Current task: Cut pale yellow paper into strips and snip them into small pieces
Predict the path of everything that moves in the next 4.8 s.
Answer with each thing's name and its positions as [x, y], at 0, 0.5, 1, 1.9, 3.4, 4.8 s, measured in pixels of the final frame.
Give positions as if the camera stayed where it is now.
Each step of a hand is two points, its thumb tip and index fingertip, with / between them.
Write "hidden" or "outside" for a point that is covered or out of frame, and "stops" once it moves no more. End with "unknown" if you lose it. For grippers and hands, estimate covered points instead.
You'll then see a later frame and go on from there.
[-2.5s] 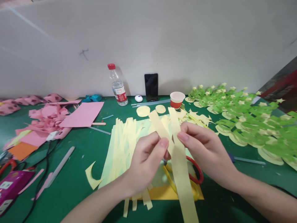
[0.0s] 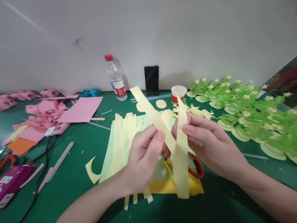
pale yellow paper strip: [182, 142] [179, 145] [178, 145] [177, 146] [180, 137] [178, 136]
pale yellow paper strip: [157, 121] [164, 121] [163, 118] [152, 118] [162, 118] [153, 116]
left hand: [163, 131]/[164, 156] [171, 133]/[161, 154] [168, 129]/[162, 149] [170, 131]/[167, 152] [174, 133]/[169, 159] [165, 126]/[164, 148]
right hand: [177, 127]/[186, 144] [172, 133]/[189, 145] [171, 134]/[187, 144] [170, 132]/[185, 147] [174, 129]/[189, 147] [179, 125]/[186, 139]

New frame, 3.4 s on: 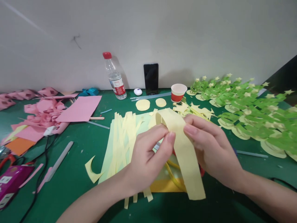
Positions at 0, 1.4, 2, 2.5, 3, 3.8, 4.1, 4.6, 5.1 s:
pale yellow paper strip: [180, 136] [179, 135] [180, 133] [175, 128] [176, 127] [175, 127] [176, 126] [178, 127] [174, 125]
pale yellow paper strip: [161, 116] [153, 115] [160, 117] [153, 118] [159, 120] [153, 119] [155, 122] [157, 121] [155, 120]
left hand: [174, 132]/[169, 159] [165, 125]/[164, 148] [176, 133]/[170, 155] [173, 129]/[167, 151] [174, 133]/[167, 157] [168, 125]/[164, 148] [176, 136]/[169, 161] [176, 136]/[173, 165] [170, 129]/[168, 154]
right hand: [175, 128]/[190, 146] [179, 124]/[187, 139] [178, 123]/[190, 141] [176, 128]/[189, 144] [177, 126]/[191, 145] [176, 128]/[185, 145] [179, 131]/[194, 152] [179, 132]/[192, 157] [176, 129]/[188, 149]

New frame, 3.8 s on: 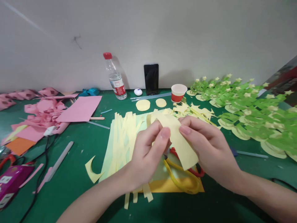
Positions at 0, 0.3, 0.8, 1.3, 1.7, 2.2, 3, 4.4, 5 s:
pale yellow paper strip: [175, 127] [176, 126] [178, 127] [174, 125] [175, 124] [174, 123] [176, 123] [159, 121] [130, 151]
pale yellow paper strip: [153, 119] [155, 122] [158, 122] [155, 120] [155, 121] [156, 119] [158, 118] [107, 162] [107, 162]
left hand: [168, 125]/[164, 148] [176, 136]/[169, 161] [177, 136]/[173, 164] [171, 129]/[168, 154] [176, 135]/[172, 159] [176, 133]/[167, 157] [176, 133]/[171, 153] [154, 137]/[144, 160] [128, 174]/[116, 194]
right hand: [176, 128]/[186, 145] [179, 131]/[195, 152] [179, 132]/[192, 157] [176, 129]/[188, 149] [179, 126]/[190, 146] [177, 125]/[191, 145] [178, 124]/[189, 143] [179, 117]/[171, 105] [124, 105]/[123, 107]

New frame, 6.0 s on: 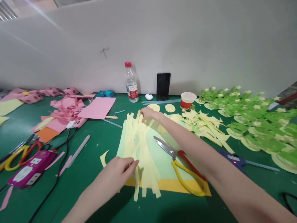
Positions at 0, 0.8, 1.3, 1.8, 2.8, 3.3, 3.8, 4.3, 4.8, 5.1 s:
pale yellow paper strip: [136, 141] [157, 133] [196, 118] [170, 138] [191, 143] [204, 135] [191, 155] [190, 156] [188, 154] [188, 154]
left hand: [139, 159]/[131, 179] [151, 133]/[151, 126] [175, 146]/[174, 164] [132, 134]/[131, 153] [221, 138]/[227, 135] [217, 138]/[229, 134] [216, 132]/[220, 135] [212, 135]/[223, 132] [212, 142]/[218, 136] [215, 135]/[218, 135]
right hand: [139, 117]/[139, 115] [164, 115]/[165, 117] [253, 78]/[252, 78] [215, 120]/[214, 125] [220, 126]/[214, 131] [211, 128]/[219, 137] [218, 130]/[223, 130] [210, 132]/[215, 138] [210, 133]/[215, 141] [210, 134]/[212, 141]

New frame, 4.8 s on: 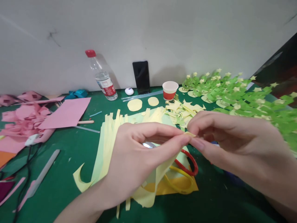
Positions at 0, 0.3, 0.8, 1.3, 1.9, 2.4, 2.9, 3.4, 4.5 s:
pale yellow paper strip: [158, 177] [157, 176] [158, 173] [156, 177] [153, 174] [149, 187] [148, 191] [144, 178] [161, 165]
left hand: [189, 150]/[194, 147] [192, 141]/[194, 143] [189, 137]/[192, 141] [186, 133]/[188, 143] [182, 137]/[181, 144] [182, 147]/[181, 159] [176, 152]/[179, 167] [178, 144]/[178, 158] [184, 154]/[191, 174]
right hand: [185, 139]/[191, 150] [185, 140]/[189, 150] [193, 129]/[201, 139] [192, 127]/[199, 136] [198, 125]/[207, 136] [185, 143]/[186, 152] [193, 154]/[192, 162] [182, 143]/[188, 157] [222, 129]/[256, 153]

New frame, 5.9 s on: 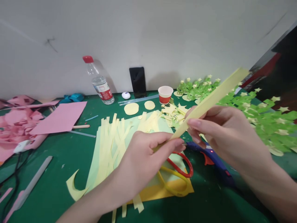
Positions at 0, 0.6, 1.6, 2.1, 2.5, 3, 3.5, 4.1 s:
pale yellow paper strip: [179, 133] [181, 135] [178, 137] [178, 132] [178, 131] [180, 135] [179, 134] [180, 140]
left hand: [182, 141]/[187, 155] [185, 142]/[195, 163] [182, 145]/[191, 178] [185, 137]/[200, 170] [183, 140]/[190, 164] [184, 144]/[192, 171] [182, 141]/[191, 168] [183, 147]/[191, 175]
right hand: [180, 126]/[193, 136] [186, 119]/[202, 135] [173, 155]/[177, 150] [173, 139]/[181, 145] [186, 120]/[189, 125] [192, 114]/[197, 120] [195, 118]/[198, 123] [243, 67]/[259, 72]

